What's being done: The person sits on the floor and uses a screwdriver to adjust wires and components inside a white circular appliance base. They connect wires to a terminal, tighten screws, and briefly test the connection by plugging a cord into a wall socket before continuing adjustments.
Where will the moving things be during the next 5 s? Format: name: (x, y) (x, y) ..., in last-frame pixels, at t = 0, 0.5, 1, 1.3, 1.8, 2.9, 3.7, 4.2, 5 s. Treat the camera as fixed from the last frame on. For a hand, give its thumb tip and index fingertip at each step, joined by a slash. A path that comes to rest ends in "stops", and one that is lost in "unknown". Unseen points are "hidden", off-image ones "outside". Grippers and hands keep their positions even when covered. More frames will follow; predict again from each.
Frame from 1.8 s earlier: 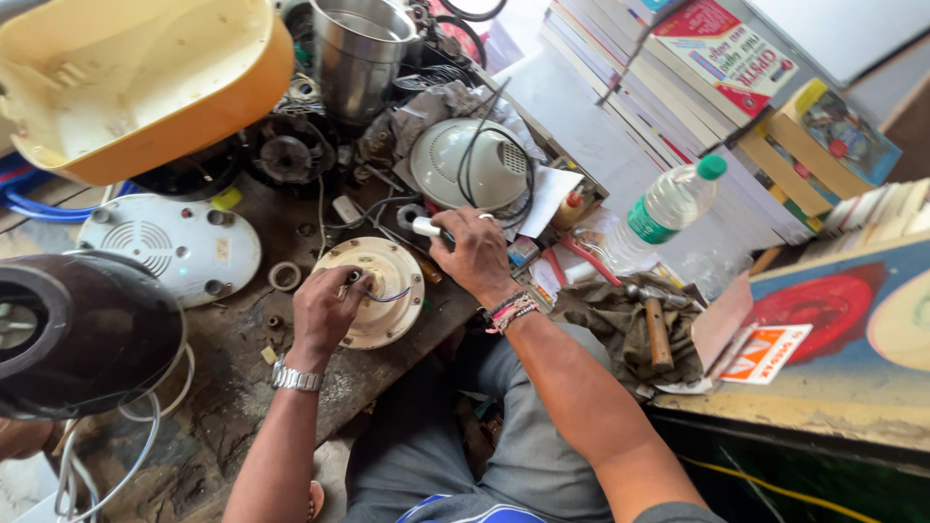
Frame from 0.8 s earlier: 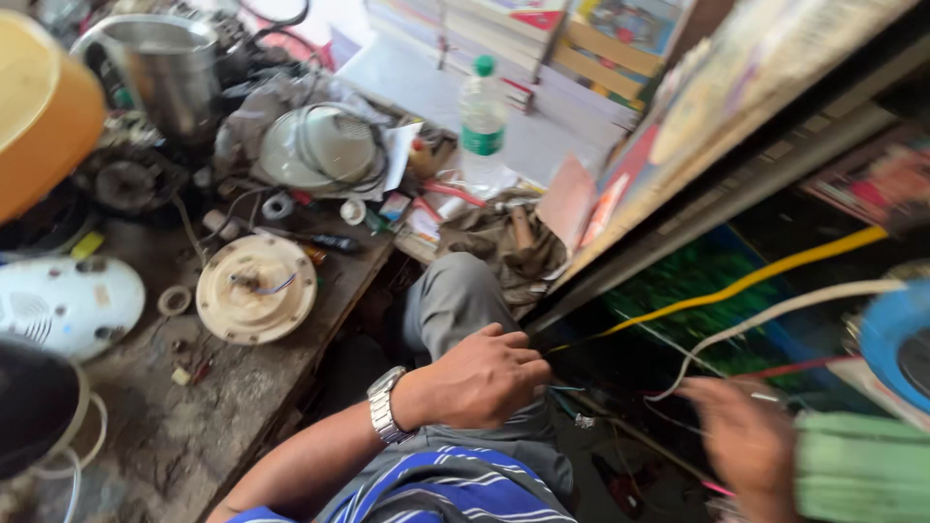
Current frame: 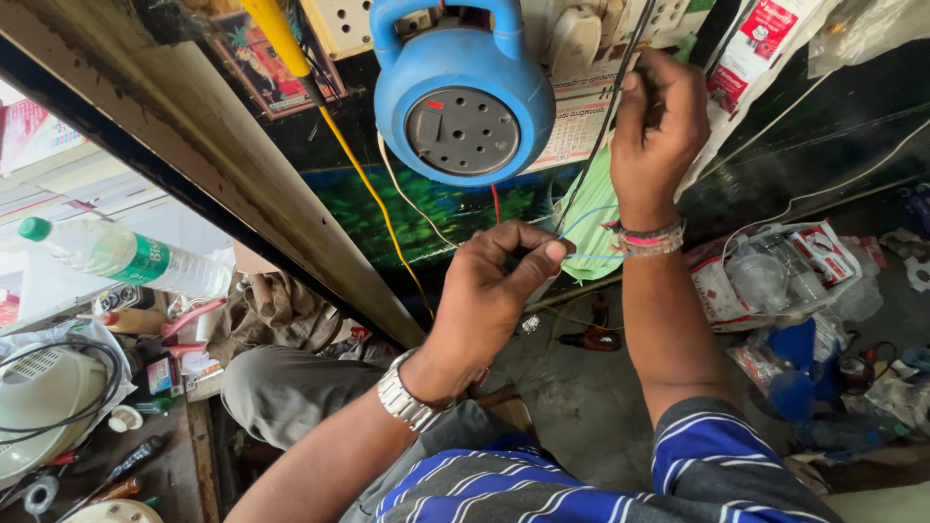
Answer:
small white cylindrical capacitor with blue leads: (552, 251) (631, 198) (660, 148) (670, 125) (667, 150) (652, 139) (650, 141) (649, 141) (668, 128)
left hand: (560, 250)/(561, 256) (628, 166)/(626, 170) (672, 112)/(669, 117) (657, 94)/(663, 92) (652, 104)/(662, 101) (658, 52)/(657, 76) (648, 54)/(657, 68) (642, 65)/(652, 70) (645, 96)/(655, 94)
right hand: (633, 74)/(648, 47) (685, 102)/(676, 85) (696, 96)/(681, 95) (715, 85)/(714, 75) (714, 77)/(708, 89) (684, 46)/(682, 59) (685, 43)/(683, 51) (682, 50)/(683, 54) (706, 81)/(708, 84)

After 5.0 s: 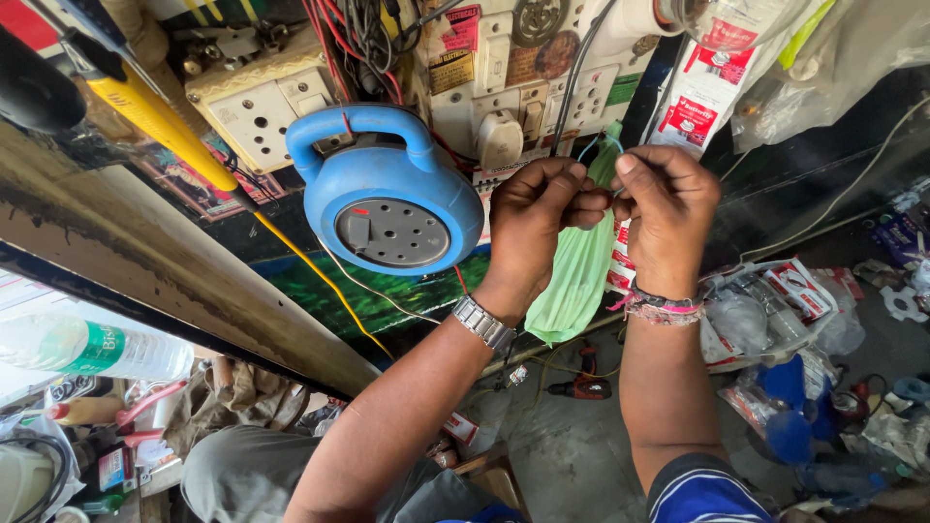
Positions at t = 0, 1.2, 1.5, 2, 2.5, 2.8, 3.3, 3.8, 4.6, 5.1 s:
small white cylindrical capacitor with blue leads: (599, 200) (586, 205) (579, 208) (585, 204) (588, 205) (590, 209) (599, 193) (594, 202) outside outside
left hand: (574, 172)/(584, 169) (572, 143)/(581, 147) (575, 138)/(585, 143) (582, 127)/(590, 143) (579, 128)/(587, 141) (584, 146)/(594, 149) (578, 171)/(588, 172) (584, 189)/(593, 190) outside outside
right hand: (627, 159)/(630, 160) (617, 125)/(623, 137) (592, 125)/(603, 136) (601, 119)/(604, 126) (603, 128)/(606, 127) (602, 131)/(603, 136) (630, 161)/(629, 161) (631, 172)/(630, 165) outside outside

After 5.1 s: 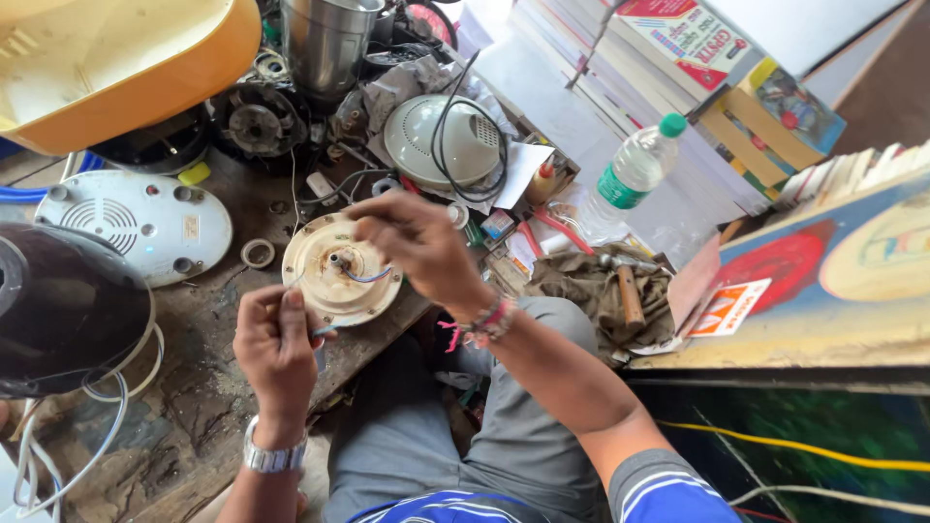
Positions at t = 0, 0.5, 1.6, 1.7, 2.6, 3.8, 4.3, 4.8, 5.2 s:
small white cylindrical capacitor with blue leads: (312, 331) (375, 294) (351, 322) (355, 315) (322, 274) (327, 274) (331, 282) stops
left hand: (297, 292)/(299, 295) (357, 269)/(363, 271) (323, 309)/(353, 313) (352, 332)/(368, 329) (324, 282)/(303, 272) (339, 275)/(331, 262) (303, 296)/(293, 287) (374, 326)/(372, 315) (360, 303)/(352, 289)
right hand: (368, 235)/(360, 217) (367, 252)/(358, 253) (368, 322)/(348, 299) (367, 310)/(354, 283) (350, 272)/(335, 256) (362, 274)/(344, 245) (418, 290)/(416, 281) (383, 290)/(388, 281) (373, 295)/(384, 291)

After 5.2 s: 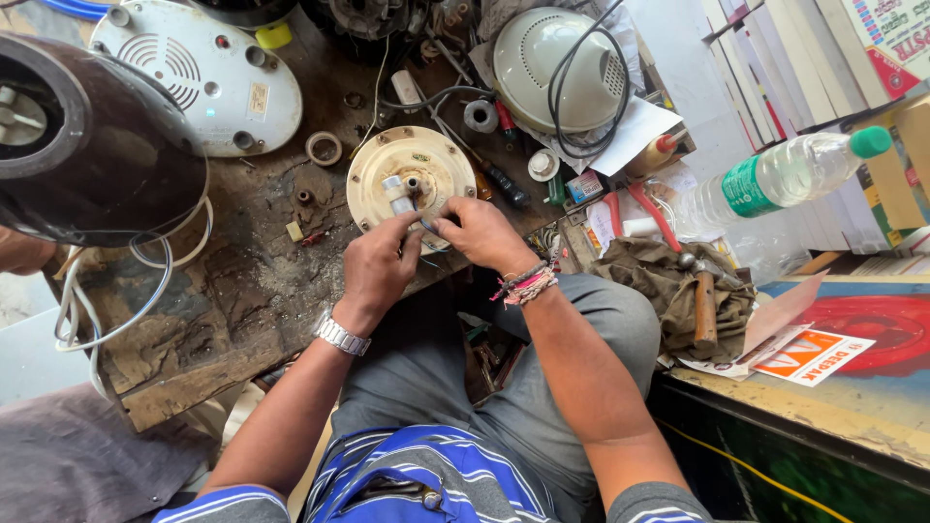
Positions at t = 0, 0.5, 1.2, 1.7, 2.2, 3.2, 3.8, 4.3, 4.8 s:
left hand: (422, 231)/(417, 214) (427, 231)/(430, 242) (426, 225)/(431, 233) (436, 219)/(431, 202) (428, 208)/(426, 203) (432, 211)/(430, 201) (420, 280)/(422, 257) (420, 200)/(418, 190) (422, 204)/(423, 193)
right hand: (433, 223)/(443, 220) (431, 221)/(439, 220) (436, 213)/(440, 195) (454, 210)/(456, 191) (480, 182)/(479, 164) (461, 200)/(455, 166) (456, 198)/(461, 191) (436, 210)/(439, 202) (438, 206)/(434, 193)

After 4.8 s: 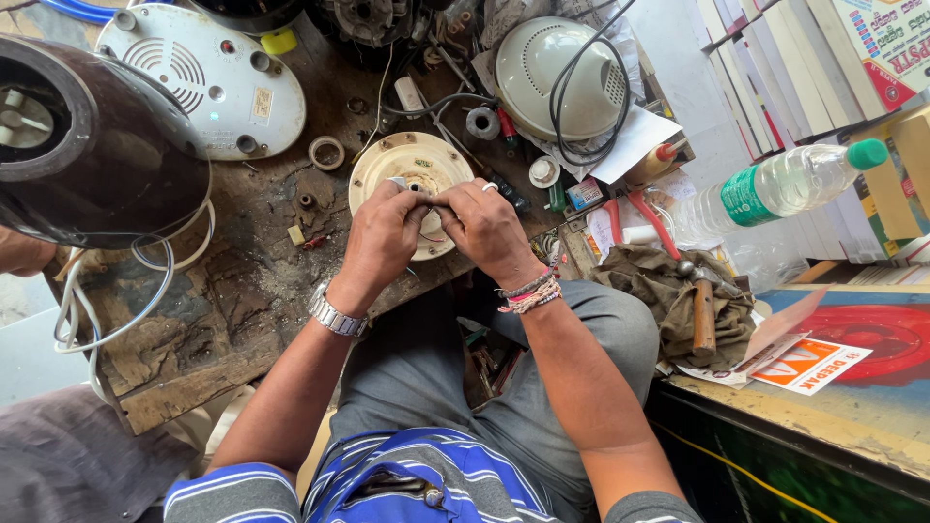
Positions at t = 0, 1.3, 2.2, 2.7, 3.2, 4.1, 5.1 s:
right hand: (441, 211)/(437, 198) (434, 223)/(431, 207) (424, 223)/(429, 209) (427, 222)/(429, 206) (435, 218)/(432, 204) (430, 219)/(429, 212) (423, 216)/(432, 216)

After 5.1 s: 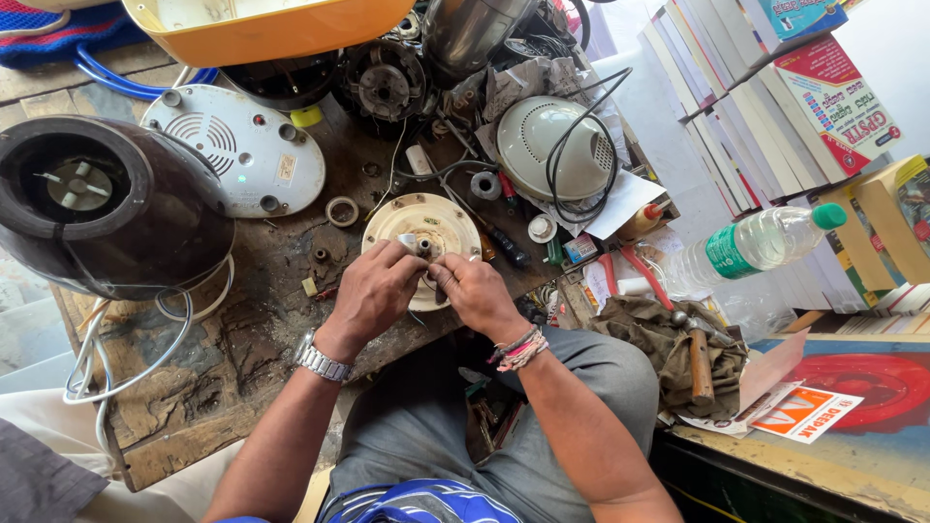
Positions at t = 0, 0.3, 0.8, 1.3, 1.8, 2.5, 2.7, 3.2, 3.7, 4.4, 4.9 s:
left hand: (420, 277)/(421, 266) (421, 271)/(420, 261) (420, 273)/(421, 261) (424, 280)/(425, 267) (423, 272)/(420, 262) (425, 276)/(423, 264) (420, 271)/(414, 258) (405, 340)/(406, 309) (395, 320)/(411, 303) (411, 286)/(408, 278) (392, 264)/(394, 261)
right hand: (431, 271)/(438, 271) (436, 278)/(437, 260) (440, 269)/(434, 259) (433, 265)/(433, 278) (442, 268)/(435, 256) (430, 263)/(441, 275) (438, 265)/(457, 271) (470, 271)/(485, 269) (489, 268)/(498, 261) (443, 270)/(448, 253) (439, 295)/(441, 286)

